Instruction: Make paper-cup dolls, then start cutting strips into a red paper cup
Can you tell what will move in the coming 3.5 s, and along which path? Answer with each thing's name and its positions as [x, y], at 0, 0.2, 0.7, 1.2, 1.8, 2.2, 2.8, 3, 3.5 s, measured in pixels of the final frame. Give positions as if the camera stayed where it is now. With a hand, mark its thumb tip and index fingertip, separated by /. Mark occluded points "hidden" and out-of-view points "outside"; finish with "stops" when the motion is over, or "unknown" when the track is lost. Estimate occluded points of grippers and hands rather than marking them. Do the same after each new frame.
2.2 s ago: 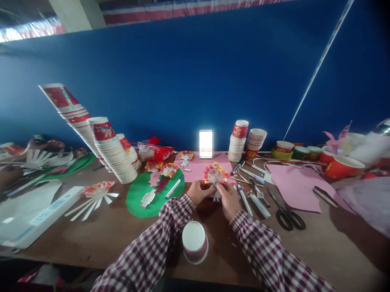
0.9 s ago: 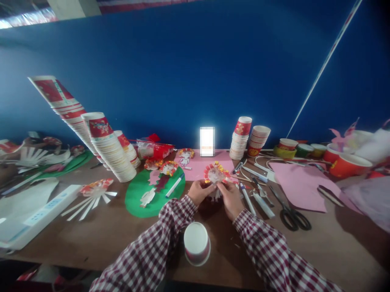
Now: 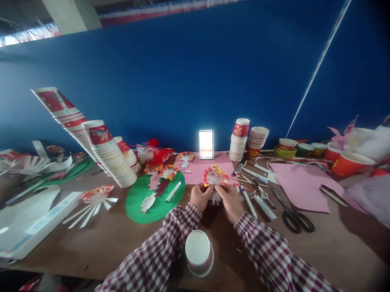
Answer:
left hand: [215, 185]/[215, 186] [216, 186]/[216, 186] [208, 168]/[209, 166] [216, 166]/[218, 167] [216, 170]/[217, 169] [216, 171]/[210, 164] [217, 183]/[209, 173] [218, 183]/[209, 172] [220, 182]/[212, 173]

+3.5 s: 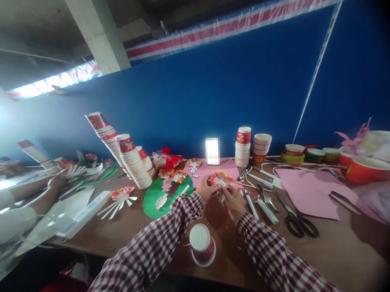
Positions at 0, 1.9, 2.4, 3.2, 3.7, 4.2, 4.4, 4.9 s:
paper doll with red and gold fan headdress: [220, 182] [219, 183] [218, 182] [217, 184] [215, 186] [211, 186] stops
left hand: [223, 184]/[216, 177] [220, 187]/[216, 177] [218, 188]/[215, 178] [218, 189]/[214, 177] [215, 191]/[211, 179] [212, 189]/[207, 180] [212, 190]/[207, 180] [209, 186]/[208, 181]
right hand: [220, 185]/[219, 189] [219, 186]/[218, 189] [218, 187]/[216, 190] [217, 188]/[216, 190] [215, 189]/[215, 192] stops

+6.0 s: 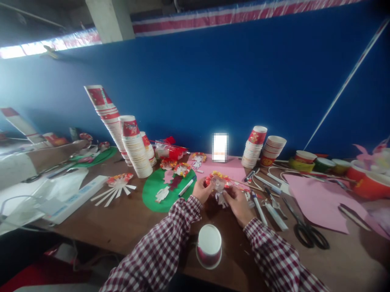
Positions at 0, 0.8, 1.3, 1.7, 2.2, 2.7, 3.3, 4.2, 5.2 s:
left hand: [218, 182]/[215, 183] [217, 182]/[214, 183] [216, 182]/[214, 183] [217, 182]/[214, 183] [219, 183]/[215, 184] [222, 184]/[219, 182] [226, 191]/[219, 180] stops

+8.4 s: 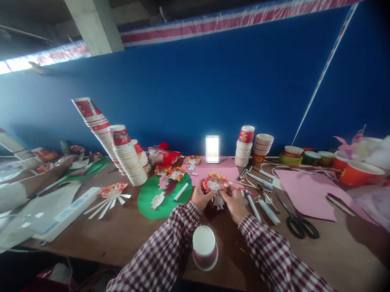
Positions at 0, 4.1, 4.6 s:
paper doll with red and gold fan headdress: [214, 186] [196, 162] [194, 161]
left hand: [217, 191]/[210, 180] [194, 176]/[203, 181] [194, 176]/[202, 182]
right hand: [220, 189]/[220, 189] [190, 158]/[191, 156] unknown

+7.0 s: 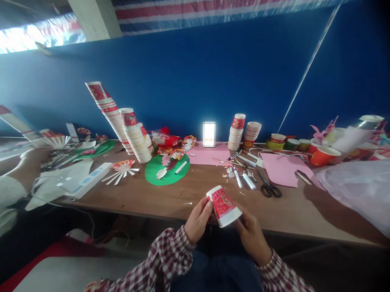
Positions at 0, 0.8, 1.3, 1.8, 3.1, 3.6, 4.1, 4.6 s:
red paper cup with white base: [224, 206] [219, 161] [217, 163] [217, 165] stops
left hand: [211, 202]/[217, 197] [216, 160]/[211, 150] [217, 167]/[210, 155] [216, 168]/[212, 157] [217, 169]/[212, 156] [219, 172]/[214, 157] stops
right hand: [230, 213]/[224, 203] [227, 158]/[224, 158] [227, 160]/[226, 160] [225, 162]/[226, 162] [225, 161]/[225, 162] [222, 164]/[222, 165] stops

